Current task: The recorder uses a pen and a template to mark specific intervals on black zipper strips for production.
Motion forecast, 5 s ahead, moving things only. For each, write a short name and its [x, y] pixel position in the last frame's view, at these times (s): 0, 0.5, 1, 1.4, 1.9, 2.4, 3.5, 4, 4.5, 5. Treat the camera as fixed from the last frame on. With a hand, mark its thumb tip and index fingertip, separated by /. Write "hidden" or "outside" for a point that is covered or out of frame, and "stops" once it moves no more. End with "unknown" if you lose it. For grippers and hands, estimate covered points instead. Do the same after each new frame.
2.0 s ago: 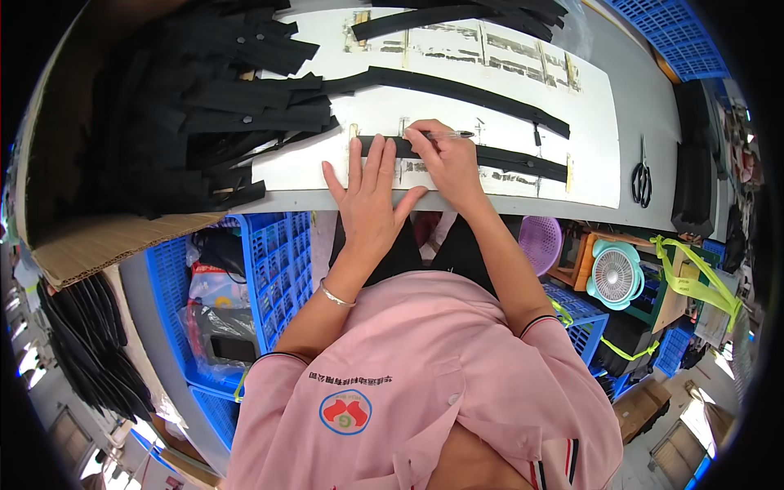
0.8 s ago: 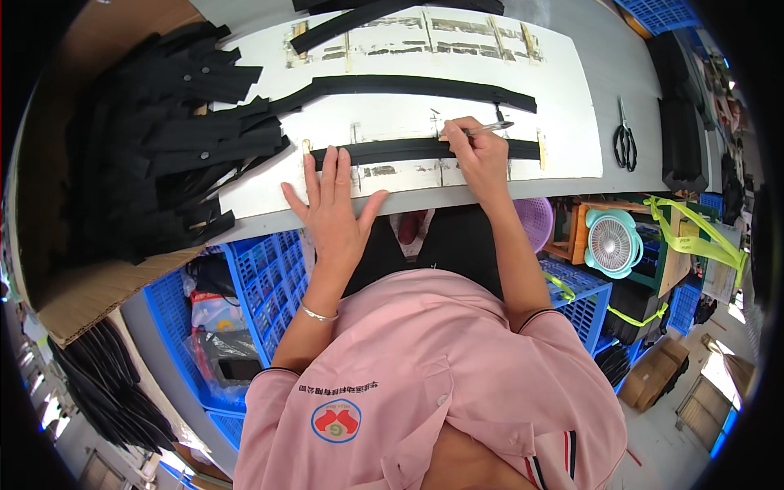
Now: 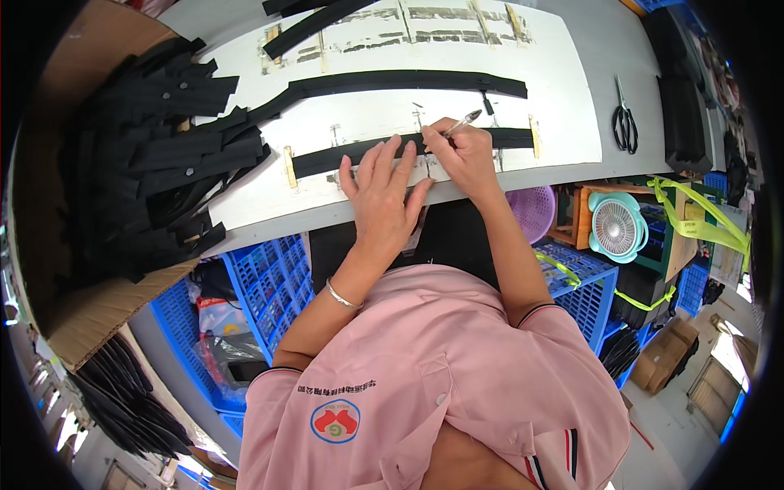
pen: [456, 126] [502, 127] [530, 124] [519, 128] [513, 128] [553, 136] [493, 190] [525, 185] [413, 128] [377, 137]
black zipper strip: [414, 143] [417, 144] [415, 145] [410, 148] [404, 145] [393, 74] [401, 64] stops
black zipper strip: [407, 80] [407, 80] [407, 80] [407, 80] [407, 80] [387, 48] [396, 44] stops
black zipper strip: hidden hidden hidden hidden hidden hidden [383, 153] [413, 148] stops
left hand: [427, 184]/[412, 149] [422, 183]/[408, 150] [475, 157]/[475, 139] [483, 148]/[484, 139] [477, 146]/[482, 135] [442, 77]/[459, 58] [446, 174]/[445, 136] [362, 197]/[322, 160] [369, 195]/[328, 157] [372, 196]/[331, 157]
right hand: [426, 130]/[427, 135] [457, 135]/[453, 140] [501, 117]/[495, 119] [495, 119]/[492, 124] [491, 128]/[490, 133] [523, 124]/[514, 126] [485, 163]/[499, 136] [517, 157]/[525, 134] [363, 139]/[361, 134] [349, 146]/[351, 142]

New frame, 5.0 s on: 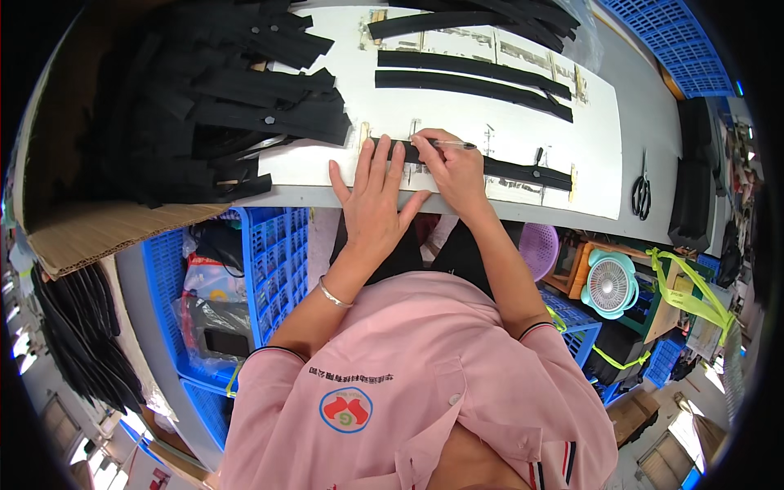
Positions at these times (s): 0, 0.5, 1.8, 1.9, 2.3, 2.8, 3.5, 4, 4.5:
pen: [443, 143] [442, 151] [513, 157] [512, 159] [515, 164] [504, 161] [569, 187] [561, 171] [562, 175]
left hand: [423, 195]/[399, 148] [422, 194]/[398, 148] [474, 170]/[476, 164] [474, 170]/[476, 164] [472, 169]/[473, 163] [470, 169]/[473, 162] [512, 181]/[518, 175] [525, 179]/[531, 171] [526, 179]/[532, 172]
right hand: [418, 143]/[417, 140] [413, 154]/[413, 153] [489, 149]/[488, 152] [492, 150]/[489, 152] [489, 158]/[485, 163] [483, 163]/[485, 172] [549, 168]/[542, 166] [545, 160]/[542, 160] [545, 161]/[540, 165]

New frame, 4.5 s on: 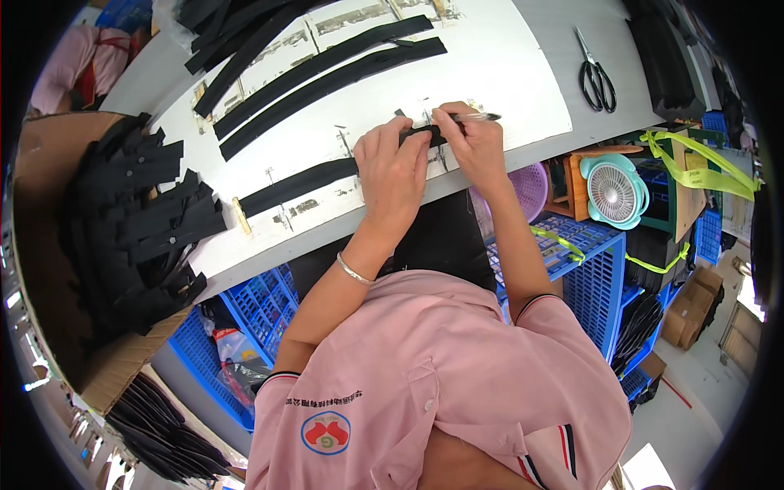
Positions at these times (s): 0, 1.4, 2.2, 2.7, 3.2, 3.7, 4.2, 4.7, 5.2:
pen: [467, 118] [504, 114] [435, 195] [484, 172] [364, 158] [314, 163] [315, 170] [391, 136] [390, 131]
black zipper strip: [354, 164] [324, 86] stops
black zipper strip: hidden hidden [326, 178] [356, 162] stops
left hand: [423, 146]/[425, 136] [230, 236]/[224, 201] [399, 181]/[381, 140] [319, 225]/[272, 199] [323, 221]/[274, 194] unknown
right hand: [436, 115]/[437, 120] [466, 108]/[459, 111] [425, 165]/[427, 136] [471, 147]/[472, 120] [321, 169]/[319, 163] [287, 178]/[294, 174] [292, 190]/[299, 187] [346, 150]/[343, 157] [358, 139]/[363, 142]

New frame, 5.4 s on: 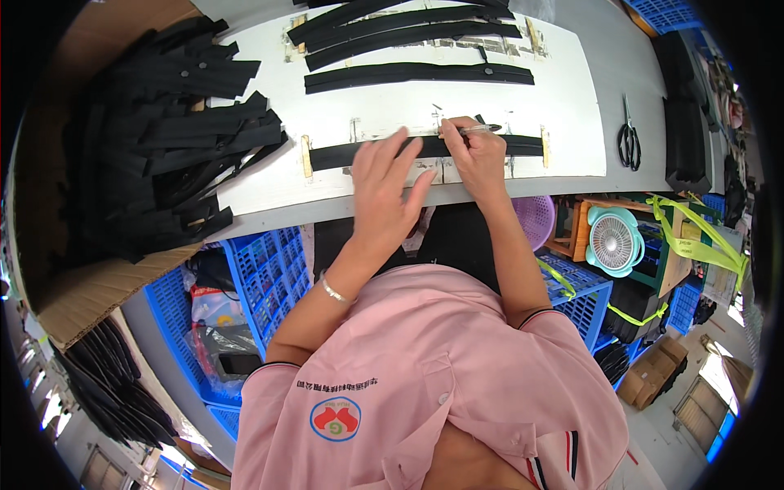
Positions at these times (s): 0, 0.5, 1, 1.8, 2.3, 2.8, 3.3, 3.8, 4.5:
pen: [470, 130] [467, 137] [555, 136] [530, 140] [522, 137] [559, 147] [555, 142] [538, 142] [486, 191]
black zipper strip: [426, 147] [429, 146] [429, 146] [422, 149] [418, 144] [418, 79] [422, 73] stops
black zipper strip: hidden hidden hidden hidden hidden hidden hidden [358, 140] [392, 137]
black zipper strip: hidden hidden hidden hidden hidden hidden hidden [333, 122] [351, 111]
left hand: [426, 176]/[414, 143] [427, 154]/[427, 147] [421, 154]/[422, 147] [493, 152]/[496, 145] [489, 151]/[493, 141] [476, 117]/[475, 84] [254, 150]/[253, 130] [430, 122]/[429, 110] [404, 176]/[396, 140]
right hand: [442, 125]/[443, 130] [440, 137]/[442, 145] [520, 126]/[508, 132] [509, 128]/[505, 131] [505, 137]/[503, 143] [538, 132]/[528, 134] [532, 128]/[523, 128] [519, 125]/[517, 119] [475, 164]/[489, 134]

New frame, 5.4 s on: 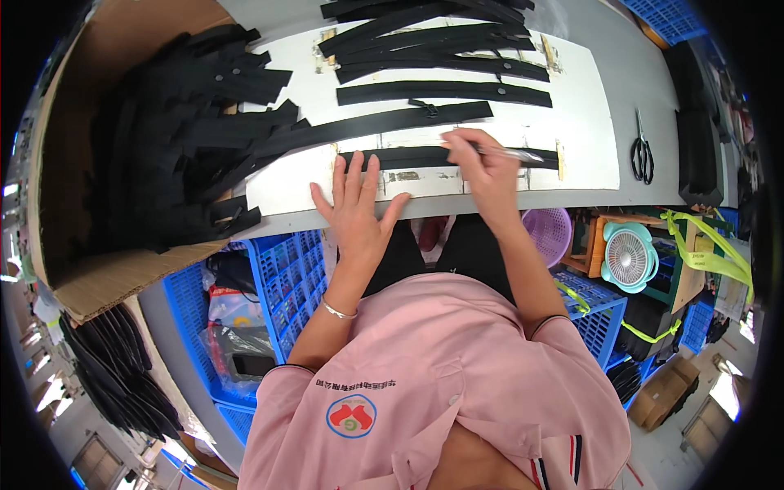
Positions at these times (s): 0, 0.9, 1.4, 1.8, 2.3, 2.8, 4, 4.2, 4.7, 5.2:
pen: [500, 152] [423, 148] [443, 149] [502, 141] [491, 147] [481, 151] [550, 155] [544, 159] [542, 160] [529, 181]
left hand: [402, 198]/[372, 163] [410, 196]/[379, 163] [407, 198]/[376, 165] [410, 197]/[379, 161] [456, 199]/[446, 163] [456, 198]/[446, 163] [512, 163]/[511, 156] [512, 162]/[511, 155] [511, 162]/[511, 155] [435, 116]/[435, 107]
right hand: [453, 141]/[444, 135] [393, 154]/[394, 151] [409, 155]/[406, 160] [473, 136]/[468, 141] [464, 141]/[463, 142] [464, 152]/[464, 155] [525, 146]/[522, 150] [522, 155]/[521, 158] [520, 155]/[522, 161] [508, 154]/[522, 139]

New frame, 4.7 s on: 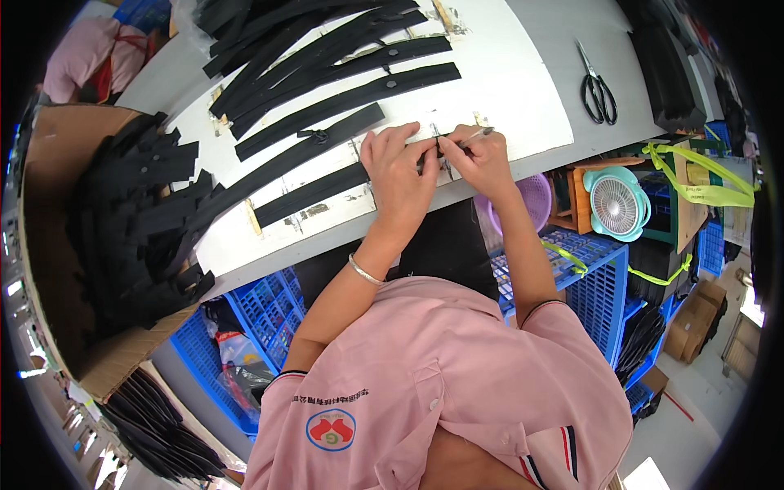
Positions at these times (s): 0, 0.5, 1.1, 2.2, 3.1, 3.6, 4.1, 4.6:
pen: [469, 138] [455, 169] [463, 190] [442, 168] [329, 167] [331, 171] [407, 136] [401, 143]
black zipper strip: [366, 170] [368, 169] [347, 108] stops
black zipper strip: [287, 162] [281, 161] [346, 179] [363, 164] stops
left hand: [432, 153]/[430, 146] [334, 136]/[331, 126] [421, 154]/[419, 144] [330, 220]/[291, 197] [337, 222]/[297, 199] [336, 222]/[296, 199] [341, 222]/[296, 193] [381, 215]/[350, 179]
right hand: [441, 142]/[447, 147] [425, 147]/[435, 126] [446, 163]/[451, 143] [397, 166]/[390, 153] [303, 180]/[307, 176] [310, 192]/[312, 190] [374, 143]/[374, 144] [370, 148]/[373, 151]

